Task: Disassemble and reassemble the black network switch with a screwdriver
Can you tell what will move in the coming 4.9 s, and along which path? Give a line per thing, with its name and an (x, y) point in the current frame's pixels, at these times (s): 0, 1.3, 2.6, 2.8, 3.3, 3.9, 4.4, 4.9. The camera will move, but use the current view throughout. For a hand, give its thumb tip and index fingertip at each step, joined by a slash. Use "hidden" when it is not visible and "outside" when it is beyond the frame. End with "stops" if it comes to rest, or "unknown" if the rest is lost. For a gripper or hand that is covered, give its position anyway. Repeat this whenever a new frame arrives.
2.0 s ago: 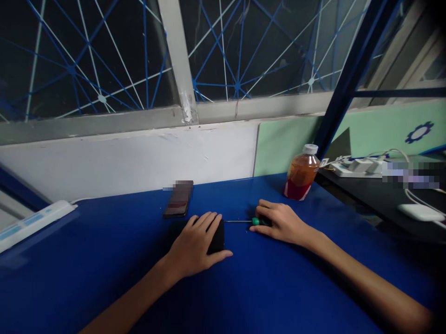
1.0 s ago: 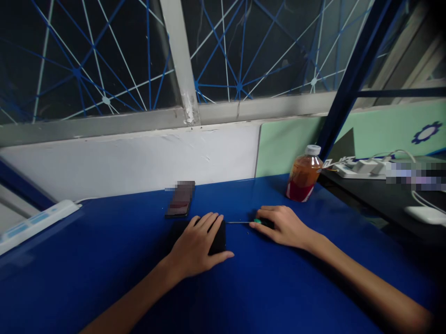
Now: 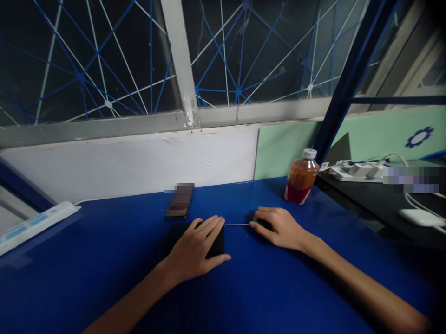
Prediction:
green and black screwdriver: (255, 223) (262, 219) (258, 238) stops
left hand: (228, 259)/(229, 221) (229, 256)/(228, 220) (228, 250)/(224, 218) stops
right hand: (253, 224)/(256, 226) (257, 219)/(268, 224) (256, 247)/(264, 242) (255, 250)/(264, 238) (256, 248)/(265, 241) (256, 234)/(262, 240) (255, 239)/(261, 238) (257, 247)/(262, 236)

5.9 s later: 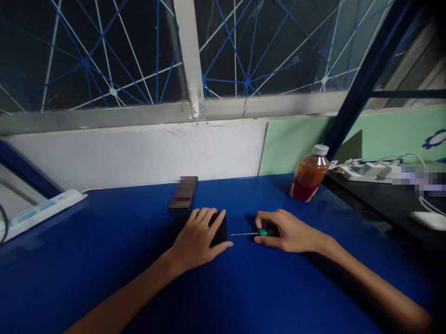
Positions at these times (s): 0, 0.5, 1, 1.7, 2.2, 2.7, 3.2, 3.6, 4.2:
green and black screwdriver: (263, 232) (263, 230) (262, 228) (263, 228) (263, 231) (263, 232) (265, 230) (278, 211) (272, 214)
left hand: (231, 243)/(228, 212) (231, 243)/(228, 212) (231, 243)/(228, 212) (231, 243)/(228, 212) (231, 244)/(227, 212) (226, 242)/(234, 231) (231, 239)/(233, 236) (237, 227)/(241, 226) (229, 251)/(228, 215)
right hand: (258, 241)/(264, 233) (260, 239)/(266, 232) (258, 228)/(263, 233) (258, 234)/(264, 236) (258, 240)/(263, 234) (262, 241)/(268, 232) (264, 239)/(269, 231) (273, 220)/(284, 213) (269, 220)/(276, 217)

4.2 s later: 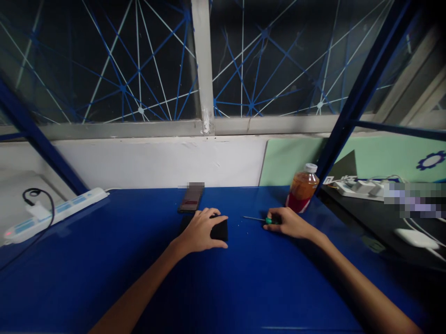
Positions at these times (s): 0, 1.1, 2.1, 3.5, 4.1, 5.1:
green and black screwdriver: (268, 221) (265, 221) (263, 219) (261, 217) stops
black network switch body with green circuit board: (206, 229) (206, 229) (226, 226) (225, 225) stops
left hand: (229, 249)/(230, 219) (223, 243)/(226, 217) (238, 241)/(238, 217) (223, 238)/(228, 218) (217, 249)/(222, 222) (220, 236)/(217, 220)
right hand: (265, 226)/(272, 224) (262, 221)/(268, 221) (263, 220)/(265, 216) (261, 220)/(264, 214) (260, 213)/(261, 200) (236, 237)/(235, 221)

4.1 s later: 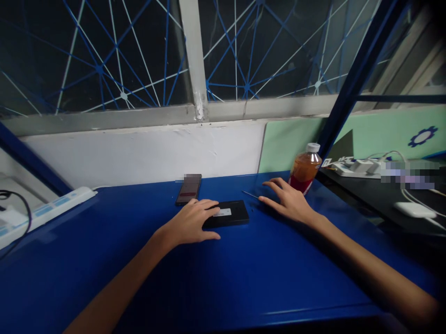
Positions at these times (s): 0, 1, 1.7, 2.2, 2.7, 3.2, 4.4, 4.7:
left hand: (220, 238)/(223, 211) (222, 224)/(218, 209) (219, 224)/(212, 211) (220, 227)/(212, 212) (218, 230)/(213, 210) (218, 231)/(214, 209) (217, 239)/(212, 208) (214, 232)/(207, 209)
right hand: (263, 198)/(262, 185) (240, 224)/(236, 208) (240, 224)/(237, 210) (239, 226)/(236, 210) (240, 225)/(237, 212) (239, 229)/(237, 213) (243, 235)/(239, 214) (244, 234)/(239, 206)

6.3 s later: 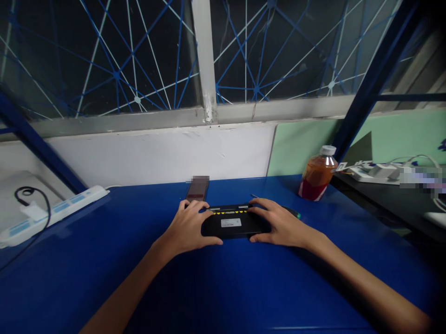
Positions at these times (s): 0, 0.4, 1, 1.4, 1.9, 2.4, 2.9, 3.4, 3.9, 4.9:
left hand: (222, 244)/(216, 215) (222, 244)/(216, 216) (223, 246)/(216, 217) (225, 248)/(216, 217) (221, 252)/(217, 217) (221, 249)/(217, 218) (219, 243)/(217, 222) (219, 228)/(219, 218) (214, 222)/(217, 213) (203, 230)/(213, 201)
right hand: (253, 241)/(247, 210) (253, 241)/(248, 210) (254, 243)/(248, 212) (256, 245)/(249, 213) (255, 246)/(249, 214) (256, 241)/(248, 214) (256, 231)/(248, 216) (253, 229)/(248, 217) (253, 222)/(248, 209) (252, 221)/(248, 218)

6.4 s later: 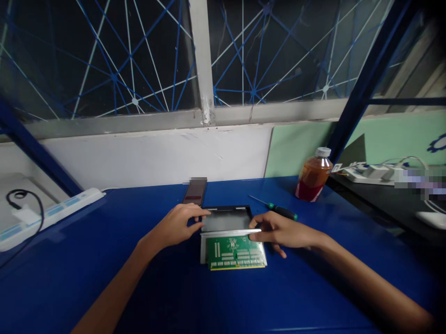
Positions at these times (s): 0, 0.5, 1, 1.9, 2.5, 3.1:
green and black screwdriver: (272, 207) (272, 207) (272, 207) (272, 207) (273, 206) (274, 191)
left hand: (203, 223)/(213, 215) (212, 234)/(217, 233) (211, 234)/(210, 226) (213, 228)/(210, 232) (212, 227)/(210, 231) (210, 220)/(211, 216)
right hand: (251, 238)/(252, 237) (251, 234)/(252, 235) (254, 234)/(253, 228) (253, 224)/(252, 224) (275, 209)/(282, 206) (272, 192)/(276, 188)

